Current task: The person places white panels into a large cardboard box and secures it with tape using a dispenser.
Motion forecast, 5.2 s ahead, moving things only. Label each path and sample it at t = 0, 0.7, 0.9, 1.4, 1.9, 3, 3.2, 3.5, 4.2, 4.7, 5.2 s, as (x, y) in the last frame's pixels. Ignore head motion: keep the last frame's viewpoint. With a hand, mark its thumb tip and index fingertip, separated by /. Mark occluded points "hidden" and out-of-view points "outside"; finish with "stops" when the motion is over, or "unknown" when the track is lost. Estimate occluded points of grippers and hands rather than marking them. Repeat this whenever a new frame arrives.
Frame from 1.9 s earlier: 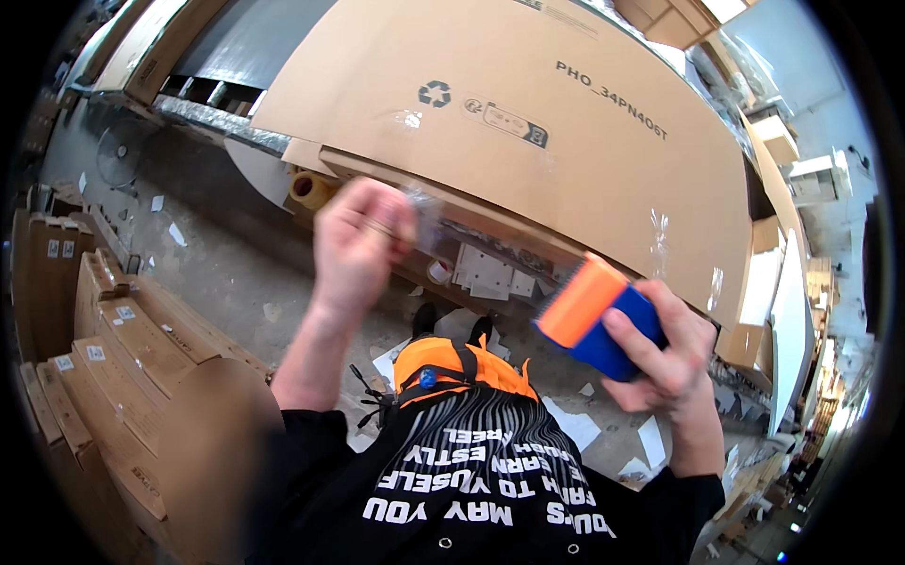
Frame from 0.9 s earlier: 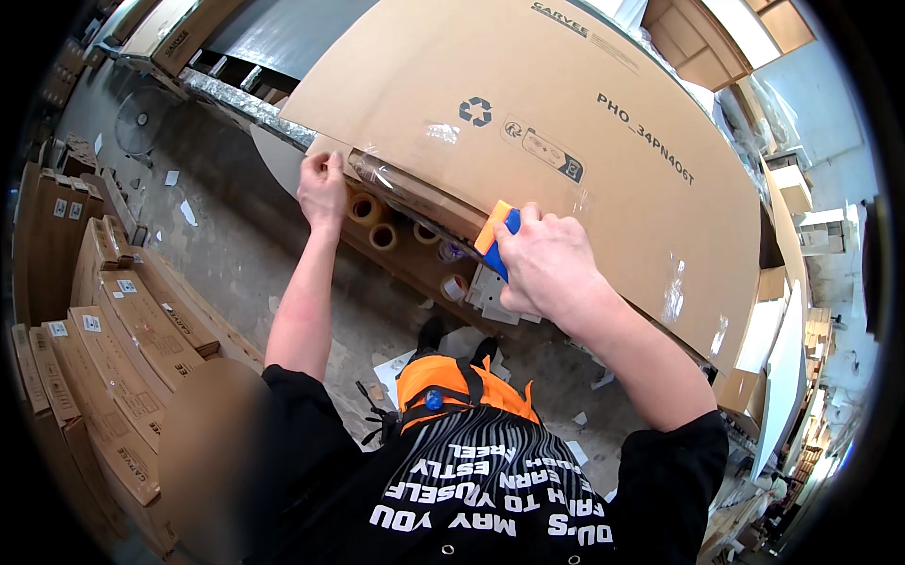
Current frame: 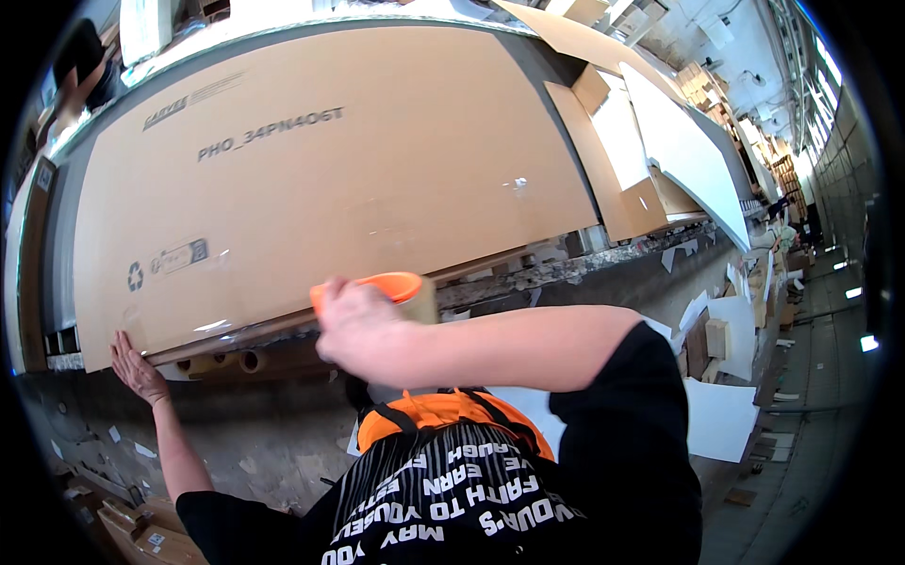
large flat cardboard box: (325, 191) (325, 191) (325, 191) (290, 192) (294, 169) (281, 182) (280, 185) (288, 191) (283, 218) (266, 217) (254, 218)
blue and orange tape dispenser: (385, 297) (586, 242) (574, 251) (576, 273) (411, 256) (203, 293) stops
left hand: (131, 351)/(119, 331) (519, 249)/(500, 199) (508, 241)/(504, 192) (284, 326)/(232, 284) (226, 296)/(188, 249) (294, 224)/(246, 190) (295, 224)/(248, 187) (240, 236)/(217, 196) (186, 380)/(147, 334) (158, 367)/(138, 375) (300, 411)/(265, 353)
right hand: (365, 346)/(355, 324) (559, 273)/(550, 257) (552, 250)/(547, 234) (584, 281)/(558, 223) (489, 275)/(475, 215) (424, 45)/(440, 45) (440, 38)/(448, 49) (468, 73)/(478, 84) (469, 323)/(487, 322) (465, 307)/(481, 288) (470, 312)/(478, 301)

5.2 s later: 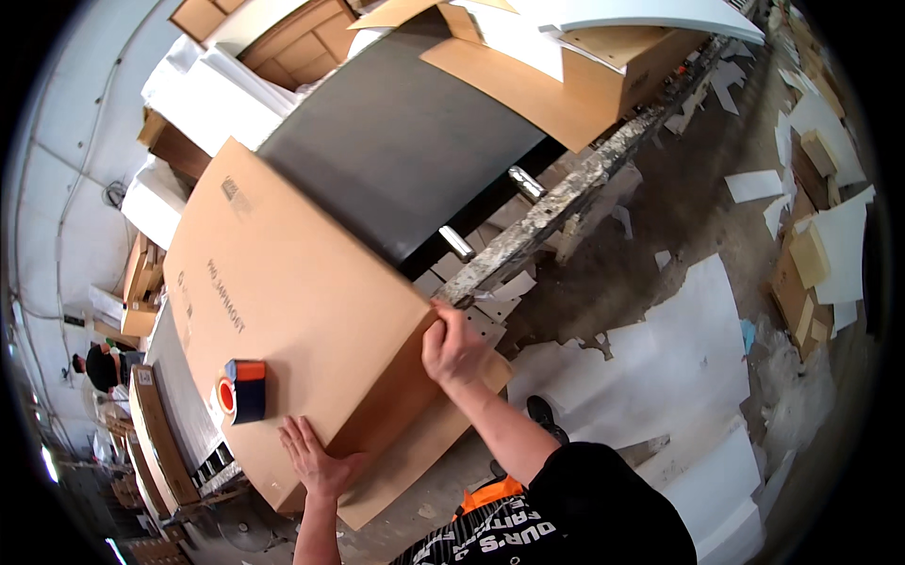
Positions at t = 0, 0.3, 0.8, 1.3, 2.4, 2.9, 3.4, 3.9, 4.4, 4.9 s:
large flat cardboard box: (297, 318) (304, 303) (299, 317) (258, 331) (249, 342) (255, 335) (251, 353) (253, 359) (251, 358) (236, 361)
blue and orange tape dispenser: (240, 393) (240, 393) (240, 393) (240, 393) (333, 376) (402, 444) (442, 444) (438, 468) (368, 448) (232, 476)
left hand: (356, 455)/(298, 417) (342, 435)/(293, 419) (337, 448)/(292, 430) (377, 439)/(345, 388) (368, 422)/(322, 369) (357, 420)/(315, 373) (352, 428)/(318, 386) (292, 475)/(254, 440) (271, 491)/(236, 455) (271, 480)/(229, 456)
right hand: (436, 320)/(441, 304) (416, 338)/(434, 305) (449, 384)/(453, 404) (412, 396)/(409, 414) (327, 388)/(317, 347) (407, 455)/(411, 434) (444, 460)/(453, 442) (445, 471)/(467, 441) (369, 459)/(405, 438) (223, 478)/(223, 460)

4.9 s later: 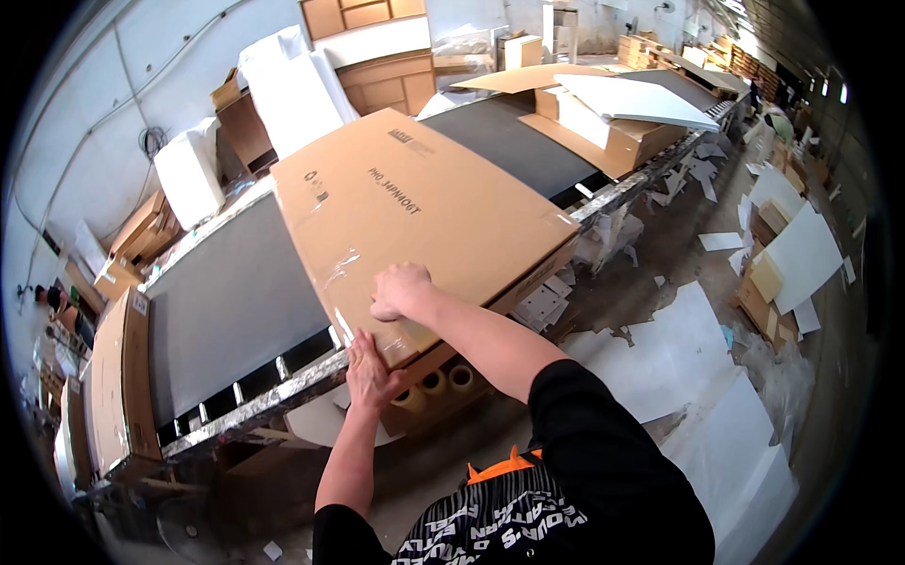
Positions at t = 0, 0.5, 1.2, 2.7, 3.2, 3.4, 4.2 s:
large flat cardboard box: (417, 226) (412, 234) (393, 256) (367, 261) stops
blue and orange tape dispenser: (396, 322) (453, 385) (597, 241) (587, 271) (591, 267) (570, 305) (494, 312)
left hand: (400, 373)/(356, 331) (394, 380)/(394, 338) (384, 392)/(350, 356) (549, 257)/(557, 269) (562, 230)/(560, 241) (564, 237)/(553, 240) (525, 244)/(537, 228)
right hand: (394, 315)/(391, 299) (433, 398)/(437, 387) (608, 238)/(590, 230) (596, 303)/(586, 268) (589, 300)/(595, 265) (570, 322)/(582, 296) (507, 312)/(508, 302)

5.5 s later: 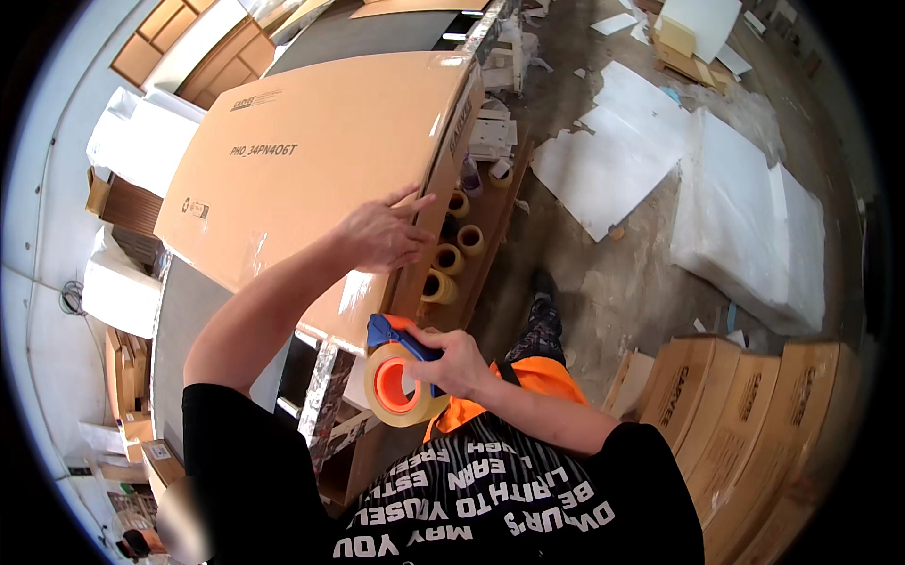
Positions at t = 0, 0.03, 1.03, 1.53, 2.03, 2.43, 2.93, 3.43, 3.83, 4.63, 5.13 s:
large flat cardboard box: (325, 177) (325, 177) (325, 177) (325, 177) (325, 177) (325, 177) (325, 177) (289, 193) (282, 206) (285, 189) (297, 187)
blue and orange tape dispenser: (402, 373) (400, 384) (378, 424) (394, 431) (371, 432) (399, 414) (349, 425) (584, 303) (601, 204) (456, 121) (496, 99)
left hand: (419, 259)/(424, 247) (415, 271)/(421, 257) (359, 378)/(376, 308) (373, 397)/(369, 308) (363, 389)/(363, 321) (367, 396)/(364, 327) (372, 421)/(381, 356) (414, 247)/(429, 218) (438, 121)/(423, 119) (423, 94)/(392, 91) (425, 103)/(406, 103)
right hand: (408, 369)/(412, 328) (404, 381)/(409, 340) (376, 425)/(371, 393) (400, 433)/(394, 395) (371, 432)/(364, 401) (409, 422)/(405, 384) (353, 444)/(338, 426) (581, 316)/(591, 287) (606, 212)/(604, 190) (460, 111)/(430, 120) (503, 92)/(467, 101)

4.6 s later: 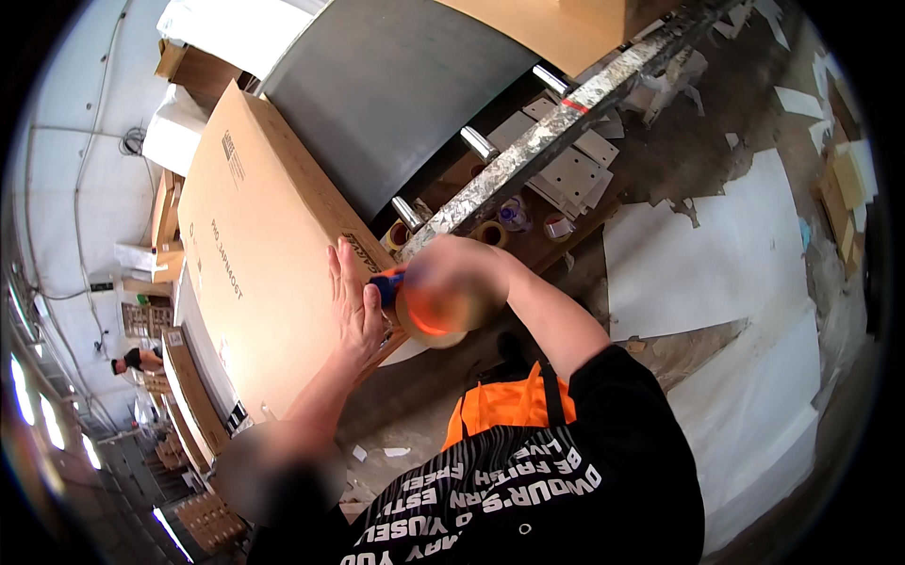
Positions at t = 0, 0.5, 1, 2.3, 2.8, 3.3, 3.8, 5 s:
large flat cardboard box: (269, 254) (270, 238) (263, 246) (264, 255) (261, 258) (260, 261) (209, 308) (207, 316)
blue and orange tape dispenser: (424, 304) (477, 307) (474, 283) (386, 392) (412, 333) (370, 401) (441, 363) (214, 251)
left hand: (375, 284)/(351, 242) (372, 300)/(365, 265) (370, 303)/(349, 266) (383, 335)/(371, 329) (360, 330)/(361, 304) (373, 344)/(367, 321) (373, 360)/(376, 348) (256, 418)/(266, 400)
right hand: (435, 294)/(401, 278) (496, 310)/(456, 278) (499, 271)/(461, 246) (414, 417)/(404, 404) (430, 330)/(405, 317) (381, 417)/(377, 404) (457, 364)/(447, 316) (319, 370)/(312, 359)

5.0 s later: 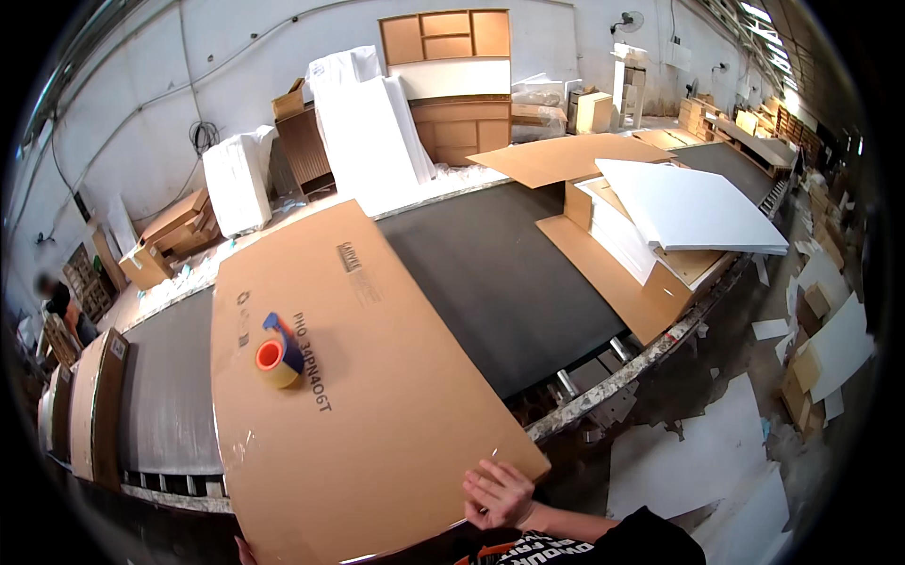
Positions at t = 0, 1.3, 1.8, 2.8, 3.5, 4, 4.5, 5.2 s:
large flat cardboard box: (346, 388) (324, 351) (315, 373) (360, 409) (427, 476) (396, 442) (379, 435) (354, 429)
blue and orange tape dispenser: (280, 353) (280, 353) (280, 353) (280, 353) (280, 353) (280, 353) (280, 353) (455, 360)
left hand: (260, 535)/(271, 517) (287, 547)/(290, 528) (222, 484)/(205, 474) (208, 456)/(211, 464) outside/(319, 556) (392, 554)/(387, 520) (481, 546)/(470, 500) (488, 545)/(491, 501)
right hand: (465, 493)/(460, 480) (441, 305)/(484, 287) (409, 423)/(444, 387) (469, 469)/(504, 466) (531, 526)/(571, 450) (587, 487)/(573, 485) (592, 466)/(615, 447) (473, 355)/(478, 338)

